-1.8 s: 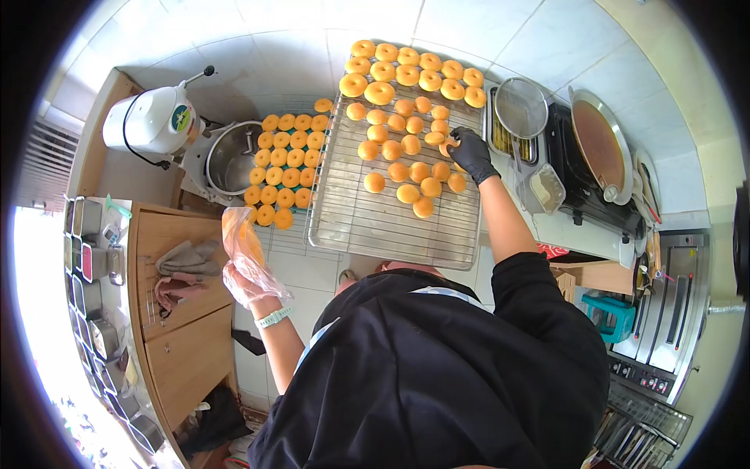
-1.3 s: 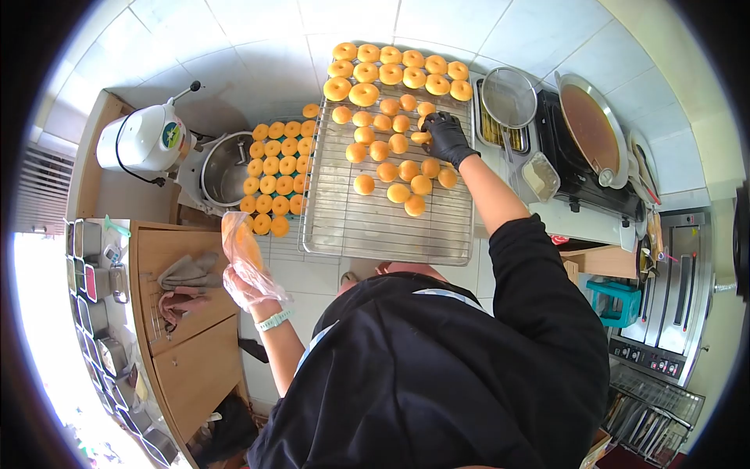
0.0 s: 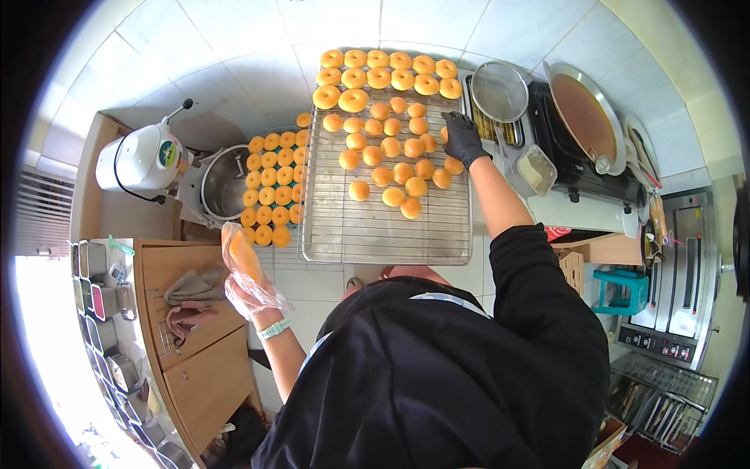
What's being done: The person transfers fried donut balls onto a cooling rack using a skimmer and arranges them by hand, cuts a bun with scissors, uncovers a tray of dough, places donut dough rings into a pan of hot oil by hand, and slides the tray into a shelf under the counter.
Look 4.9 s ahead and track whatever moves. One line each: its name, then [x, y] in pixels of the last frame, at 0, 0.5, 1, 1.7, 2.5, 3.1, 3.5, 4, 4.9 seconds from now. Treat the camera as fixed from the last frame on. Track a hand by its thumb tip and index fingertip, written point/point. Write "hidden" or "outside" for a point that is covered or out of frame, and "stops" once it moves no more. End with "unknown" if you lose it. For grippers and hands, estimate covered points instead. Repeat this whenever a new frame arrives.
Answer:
oval golden bun: [243, 253] [243, 257] [248, 259] [251, 287] outside outside outside outside outside
clear plastic bun bag: [250, 264] [250, 267] [255, 270] [276, 275] [288, 457] outside outside outside outside
fried donut ball: [416, 186] [416, 186] [437, 205] hidden hidden hidden hidden hidden hidden
left hand: [225, 273]/[233, 268] [231, 275]/[236, 273] [234, 277]/[240, 273] [234, 309]/[242, 308] outside outside outside outside outside
right hand: [448, 141]/[445, 114] [430, 176]/[423, 160] [431, 214]/[425, 191] [377, 200]/[383, 194] outside outside outside outside outside

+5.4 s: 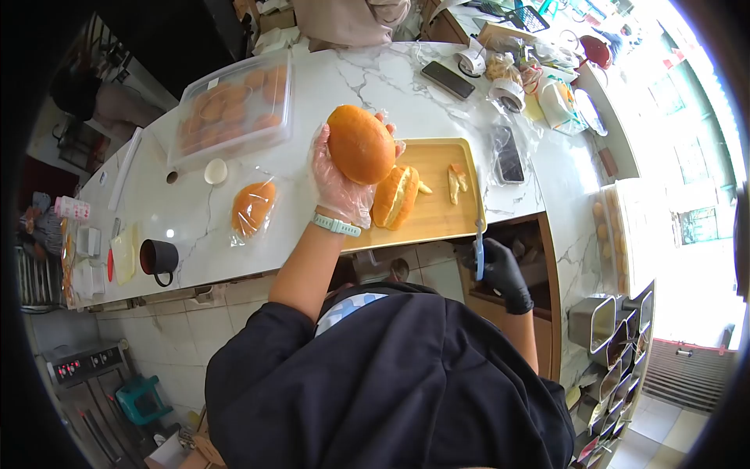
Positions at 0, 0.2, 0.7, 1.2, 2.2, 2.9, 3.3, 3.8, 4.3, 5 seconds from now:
oval golden bun: [360, 144] [371, 145] [378, 146] [379, 151] [403, 149] [414, 158] [410, 134] [412, 121] [422, 126] [434, 139]
blue-handled scissors: [479, 238] [444, 254] [436, 256] [428, 253] [429, 226] [443, 209] [447, 224] [440, 224] [436, 217] [438, 206]
left hand: [326, 126]/[364, 115] [340, 126]/[380, 117] [346, 127]/[389, 117] [348, 129]/[392, 122] [379, 125]/[404, 105] [407, 138]/[427, 116] [396, 108]/[424, 101] [391, 94]/[424, 94] [400, 101]/[433, 97] [418, 119]/[432, 100]
right hand: [465, 262]/[472, 253] [441, 286]/[439, 278] [437, 285]/[436, 282] [423, 279]/[423, 274] [418, 246]/[422, 251] [434, 231]/[432, 237] [441, 252]/[446, 256] [436, 259]/[457, 256] [429, 248]/[453, 246] [428, 233]/[455, 238]

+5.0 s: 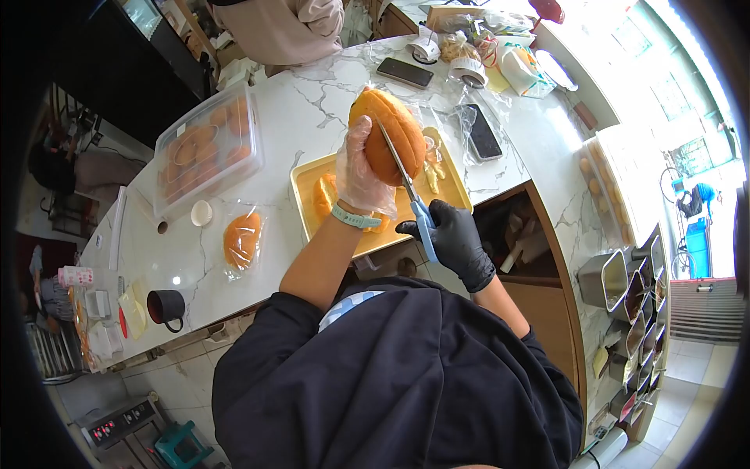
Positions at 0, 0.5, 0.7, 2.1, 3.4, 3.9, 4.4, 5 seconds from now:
oval golden bun: [389, 135] [392, 143] [385, 145] [366, 189] [402, 162] [402, 162] [402, 162] hidden
blue-handled scissors: [414, 199] [417, 197] [413, 196] [424, 231] [514, 211] [452, 202] hidden hidden
cut strip of bun: hidden hidden hidden [369, 155] [467, 167] [430, 173] hidden hidden
left hand: [363, 121]/[377, 98] [387, 138]/[386, 103] [379, 141]/[376, 108] [341, 184]/[355, 158] [366, 185]/[347, 171] [297, 375]/[288, 373] [287, 445]/[281, 445] [248, 415]/[248, 414]
right hand: [406, 229]/[436, 228] [406, 224]/[431, 227] [404, 225]/[425, 228] [427, 255]/[428, 271] [513, 225]/[515, 225] [447, 220]/[463, 219] [337, 238]/[341, 214] [204, 331]/[212, 335]

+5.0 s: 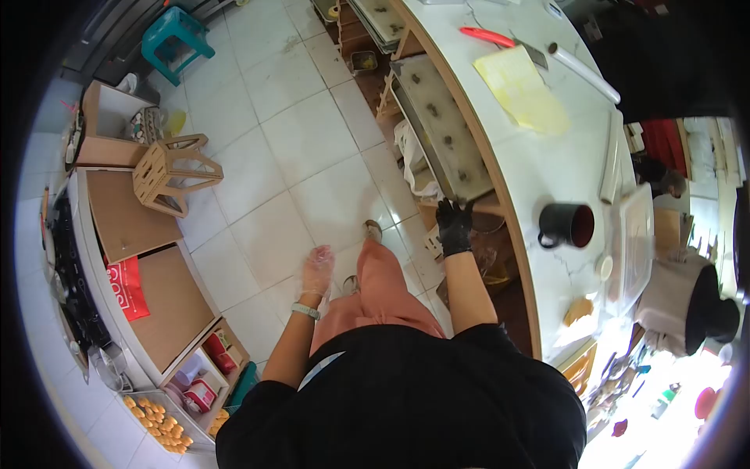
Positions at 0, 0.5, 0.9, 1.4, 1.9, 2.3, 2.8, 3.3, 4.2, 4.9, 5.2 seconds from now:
large floured baking tray: [439, 129] [431, 124] [379, 155] [280, 220] [158, 312] [121, 310] [133, 293] [133, 295] [116, 294] stops
left hand: [332, 254]/[328, 247] [415, 150]/[411, 154] [308, 199]/[315, 211] [222, 291]/[233, 294] [188, 389]/[204, 384] [160, 377]/[174, 369] [179, 395]/[190, 379] [215, 386]/[229, 387] [96, 283]/[109, 266] [128, 300]/[126, 283] [105, 320]/[109, 303]
right hand: [469, 200]/[451, 196] [442, 201]/[429, 204] [460, 198]/[441, 190] [367, 246]/[357, 242] [175, 273]/[180, 269] [109, 255]/[119, 257] [113, 249]/[126, 257] [110, 254]/[123, 261] [117, 258]/[124, 261] [125, 257]/[130, 256] [115, 261]/[123, 257]

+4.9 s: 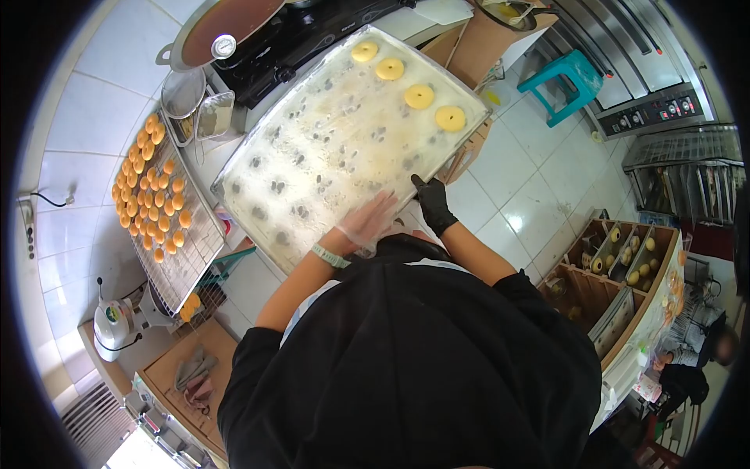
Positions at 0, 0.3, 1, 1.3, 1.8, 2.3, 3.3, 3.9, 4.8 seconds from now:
large floured baking tray: [346, 152] [345, 149] [344, 146] [344, 148] [336, 152] [340, 137] [361, 128] [398, 129] [398, 130]
left hand: [365, 202]/[393, 202] [340, 190]/[367, 187] [374, 171]/[399, 176] [374, 206]/[395, 204] [229, 154]/[229, 152] [224, 123]/[223, 121] [287, 78]/[288, 80] stops
right hand: [414, 176]/[411, 178] [414, 171]/[410, 169] [419, 174]/[411, 170] [415, 171]/[412, 178] [424, 165]/[414, 169] [426, 165]/[416, 170] [429, 167]/[418, 172] stops

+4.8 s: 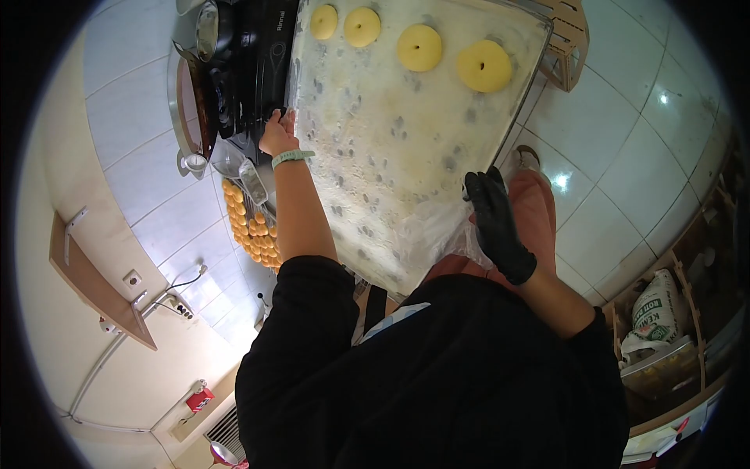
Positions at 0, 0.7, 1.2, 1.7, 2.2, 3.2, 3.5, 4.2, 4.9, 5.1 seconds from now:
large floured baking tray: [398, 138] [391, 132] [364, 133] [359, 136] [372, 132] [364, 142] [368, 136] [378, 129] [366, 140] [373, 134]
raw dough ring: [484, 66] [484, 66] [480, 82] [178, 120] [170, 128] stops
raw dough ring: [420, 48] [420, 48] [420, 48] [420, 48] [420, 48] [162, 137] [124, 159] stops
raw dough ring: [362, 27] [362, 27] [362, 27] [362, 27] [362, 27] [362, 27] [362, 27] [351, 33] [182, 126] [167, 139]
left hand: [278, 111]/[280, 113] [471, 74]/[459, 27] [476, 98]/[467, 71] [174, 122]/[167, 119] [342, 47]/[338, 18] [171, 133]/[162, 129] [157, 117]/[153, 110] [348, 37]/[342, 25] [170, 120]/[167, 117] [168, 81]/[164, 75]
right hand: [471, 187]/[469, 195] [467, 184]/[468, 199] [463, 188]/[463, 204] [469, 199]/[460, 181] [465, 186]/[461, 184] [473, 179]/[468, 185] [470, 178]/[466, 181] stops

